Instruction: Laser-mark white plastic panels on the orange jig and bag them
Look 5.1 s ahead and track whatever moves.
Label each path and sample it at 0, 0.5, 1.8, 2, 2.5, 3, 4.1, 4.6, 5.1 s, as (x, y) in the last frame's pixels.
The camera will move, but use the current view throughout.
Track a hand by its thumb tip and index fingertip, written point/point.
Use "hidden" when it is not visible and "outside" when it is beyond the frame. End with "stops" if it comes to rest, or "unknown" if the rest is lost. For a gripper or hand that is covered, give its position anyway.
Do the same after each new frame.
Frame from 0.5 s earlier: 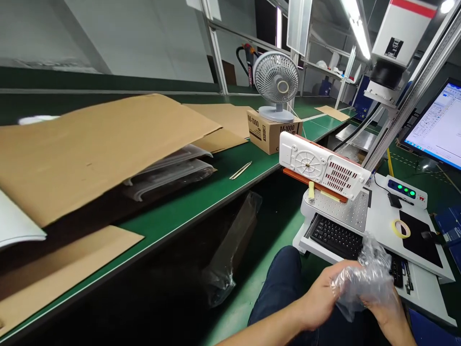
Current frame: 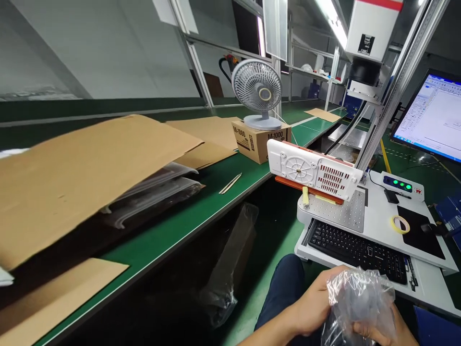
crumpled clear plastic bag: (360, 306) (383, 285) (368, 297) (367, 297) (361, 306) (339, 289) (392, 270) (380, 260) (358, 228)
left hand: (358, 289)/(360, 286) (340, 280)/(369, 289) (353, 299)/(350, 283) (348, 296)/(346, 281) (352, 304)/(347, 295) (330, 285)/(328, 284) (274, 250)/(273, 247) (278, 242)/(277, 241) (271, 223)/(270, 226)

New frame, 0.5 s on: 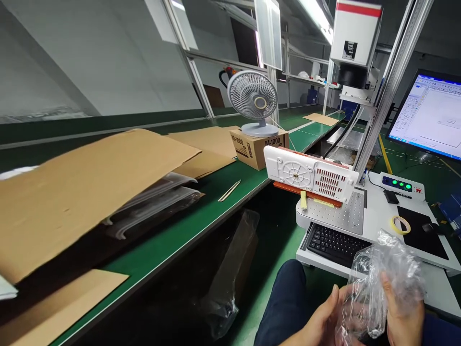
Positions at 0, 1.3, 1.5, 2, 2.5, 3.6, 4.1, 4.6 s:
crumpled clear plastic bag: (380, 286) (364, 300) (364, 299) (357, 309) (335, 292) (389, 271) (378, 261) (355, 229)
left hand: (334, 283)/(366, 291) (348, 302)/(346, 286) (343, 299)/(342, 284) (345, 308)/(343, 298) (324, 289)/(324, 287) (267, 255)/(267, 252) (271, 247)/(272, 245) (267, 228)/(267, 231)

